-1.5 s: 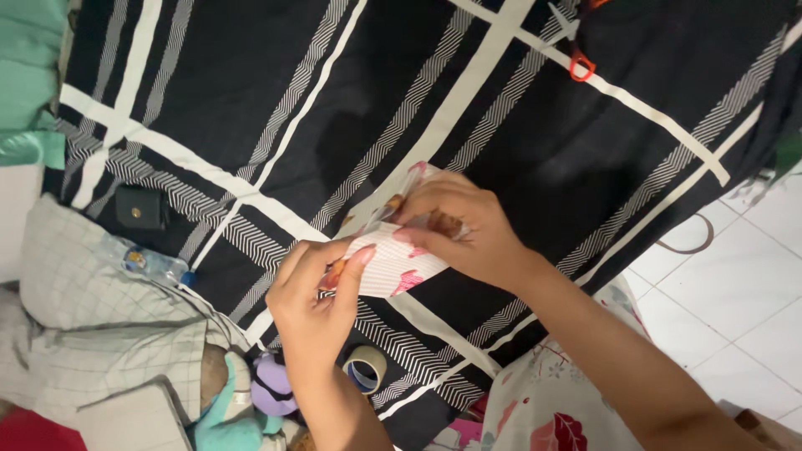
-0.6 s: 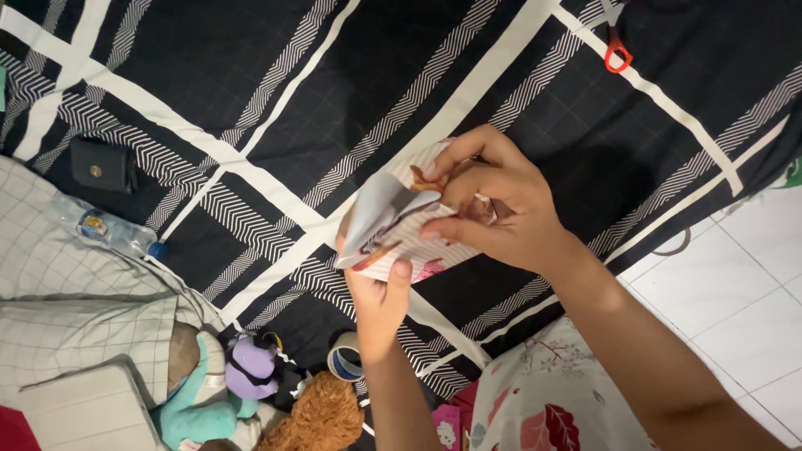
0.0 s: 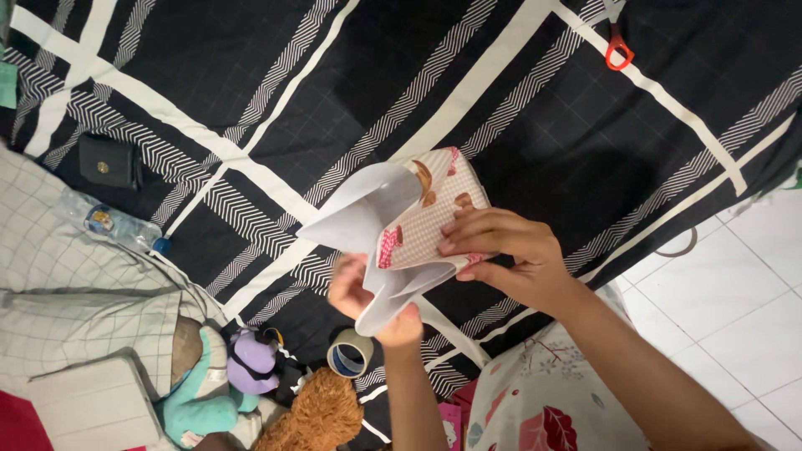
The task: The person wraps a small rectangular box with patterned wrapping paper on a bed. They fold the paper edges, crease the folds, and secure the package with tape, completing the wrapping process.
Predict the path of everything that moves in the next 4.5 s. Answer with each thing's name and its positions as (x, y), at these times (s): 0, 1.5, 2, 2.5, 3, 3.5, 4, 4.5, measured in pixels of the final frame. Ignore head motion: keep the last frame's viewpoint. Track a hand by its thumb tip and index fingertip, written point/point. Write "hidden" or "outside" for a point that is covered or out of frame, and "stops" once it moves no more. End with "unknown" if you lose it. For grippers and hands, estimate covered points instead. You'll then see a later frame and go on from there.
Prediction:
box in teddy-bear wrapping paper: (407, 225) (443, 202) (432, 182) (434, 177) (445, 213) (466, 217) (474, 228) (471, 234)
left hand: (413, 303)/(359, 262) (413, 256)/(414, 230) (411, 243)/(406, 219) (416, 251)/(404, 241) (408, 272)/(361, 242) (426, 246)/(379, 179) (397, 234)/(390, 197) (387, 222)/(391, 185)
right hand: (461, 281)/(454, 252) (516, 214)/(516, 201) (511, 161)/(517, 156) (528, 155)/(530, 147) (513, 155)/(496, 104) (453, 142)/(432, 122) (497, 174)/(475, 154) (484, 205)/(463, 176)

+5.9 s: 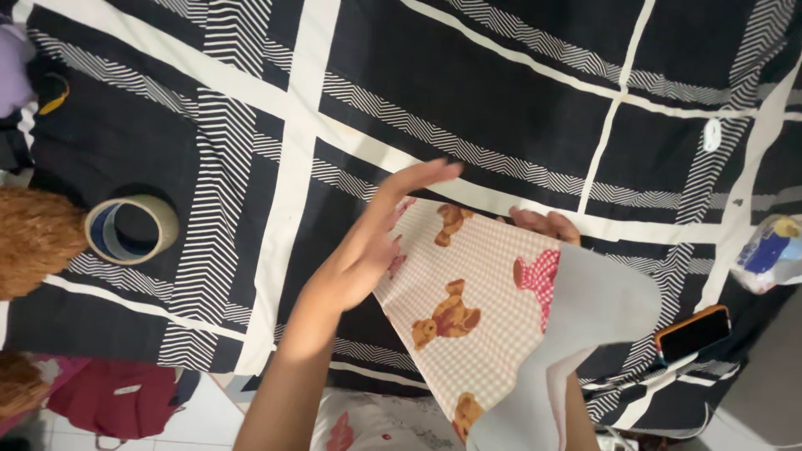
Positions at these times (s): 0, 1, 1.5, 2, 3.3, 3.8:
box in teddy-bear wrapping paper: (495, 307) (418, 291) (436, 254) (432, 251) (417, 215) (415, 216)
left hand: (393, 239)/(433, 166) (451, 322)/(343, 319) (420, 305)/(396, 284) (414, 287)/(347, 250) (445, 294)/(430, 249) (460, 267)/(434, 217)
right hand: (572, 266)/(545, 223) (465, 283)/(477, 214) (464, 288)/(475, 250) (457, 272)/(467, 258) (445, 244)/(470, 227) (456, 244)/(480, 215)

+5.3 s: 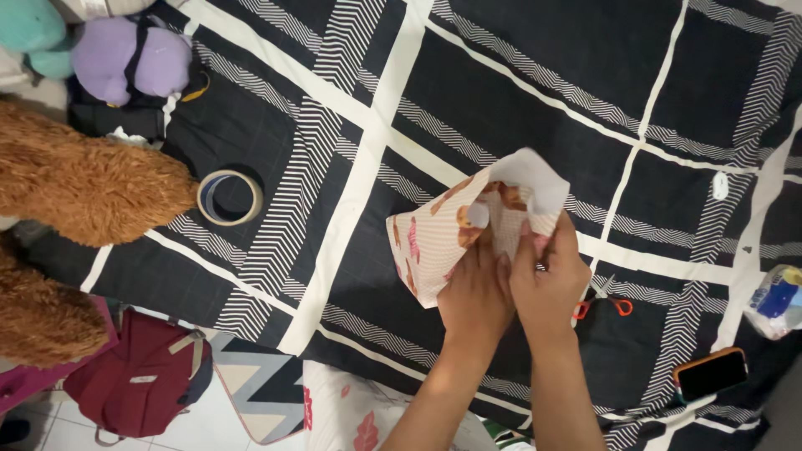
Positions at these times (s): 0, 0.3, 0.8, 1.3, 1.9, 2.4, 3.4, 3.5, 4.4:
box in teddy-bear wrapping paper: (470, 223) (476, 225) (469, 225) (484, 228) (468, 229) (485, 242) (476, 214) stops
left hand: (504, 260)/(481, 225) (505, 267)/(491, 241) (506, 263)/(488, 233) (523, 274)/(511, 257) (511, 262)/(488, 227) (471, 294)/(395, 254) (456, 258)/(410, 219) (456, 256)/(410, 217) (472, 255)/(428, 217)
right hand: (521, 227)/(549, 203) (506, 242)/(525, 221) (513, 252)/(515, 240) (509, 238)/(532, 231) (530, 235)/(533, 231) (517, 262)/(528, 234) (515, 232)/(525, 220) (523, 265)/(542, 248) (462, 239)/(479, 249)

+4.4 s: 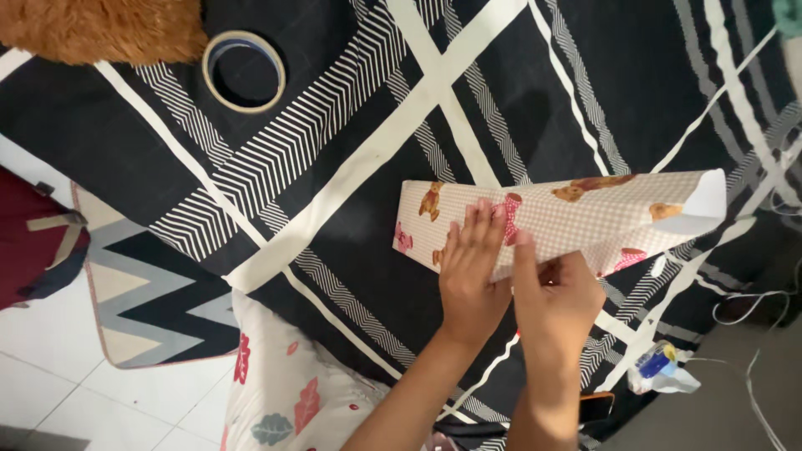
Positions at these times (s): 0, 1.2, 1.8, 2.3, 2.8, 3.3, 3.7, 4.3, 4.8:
box in teddy-bear wrapping paper: (545, 225) (558, 236) (548, 239) (559, 237) (564, 246) (569, 258) (548, 255) (540, 273) (562, 280)
left hand: (517, 263)/(500, 209) (509, 284)/(512, 222) (506, 279)/(506, 212) (518, 276)/(511, 226) (517, 275)/(505, 226) (510, 280)/(501, 236) (510, 281)/(495, 235) (512, 289)/(491, 223) (557, 225)/(582, 229)
right hand: (526, 245)/(536, 261) (633, 250)/(642, 249) (639, 260)/(670, 254) (514, 277)/(526, 255) (522, 275)/(512, 267) (502, 273)/(499, 265) (480, 298)/(484, 285) (496, 311)/(503, 296) (491, 311)/(506, 292)

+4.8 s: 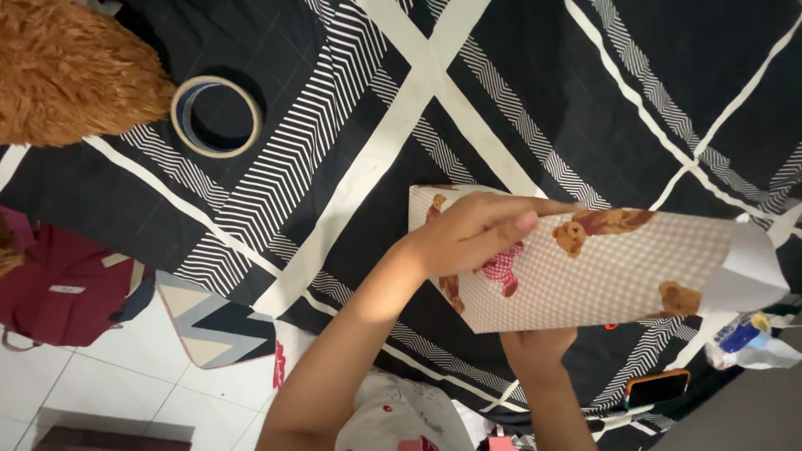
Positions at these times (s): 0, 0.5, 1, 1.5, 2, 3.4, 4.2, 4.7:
box in teddy-bear wrapping paper: (570, 263) (548, 252) (531, 239) (546, 243) (552, 245) (590, 299) (550, 252) (568, 254)
left hand: (535, 218)/(580, 208) (548, 334)/(507, 202) (481, 276)/(484, 243) (519, 237)/(520, 196) (524, 261)/(536, 199) (574, 357)/(596, 294) (515, 198)/(514, 176) (511, 273)/(527, 254)
right hand: (504, 294)/(517, 273) (464, 301)/(480, 259) (463, 295)/(468, 253) (485, 279)/(497, 238) (495, 277)/(518, 235) (546, 290)/(598, 255) (621, 302)/(613, 300) (515, 292)/(536, 272)

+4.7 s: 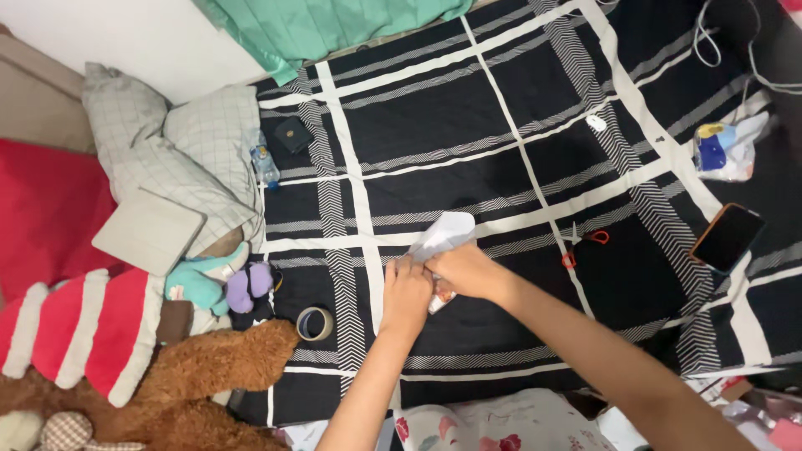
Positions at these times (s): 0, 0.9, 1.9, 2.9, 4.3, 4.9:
box in teddy-bear wrapping paper: (436, 254) (430, 259) (435, 268) (423, 272) (418, 254) (406, 271)
left hand: (421, 282)/(422, 270) (395, 286)/(398, 288) (395, 277)/(402, 256) (408, 289)/(404, 261) (446, 291)/(444, 289) (435, 268)/(423, 278)
right hand: (440, 288)/(435, 272) (455, 305)/(450, 291) (453, 344)/(473, 292) (452, 296)/(443, 292) (445, 338)/(460, 277) (411, 330)/(441, 275)

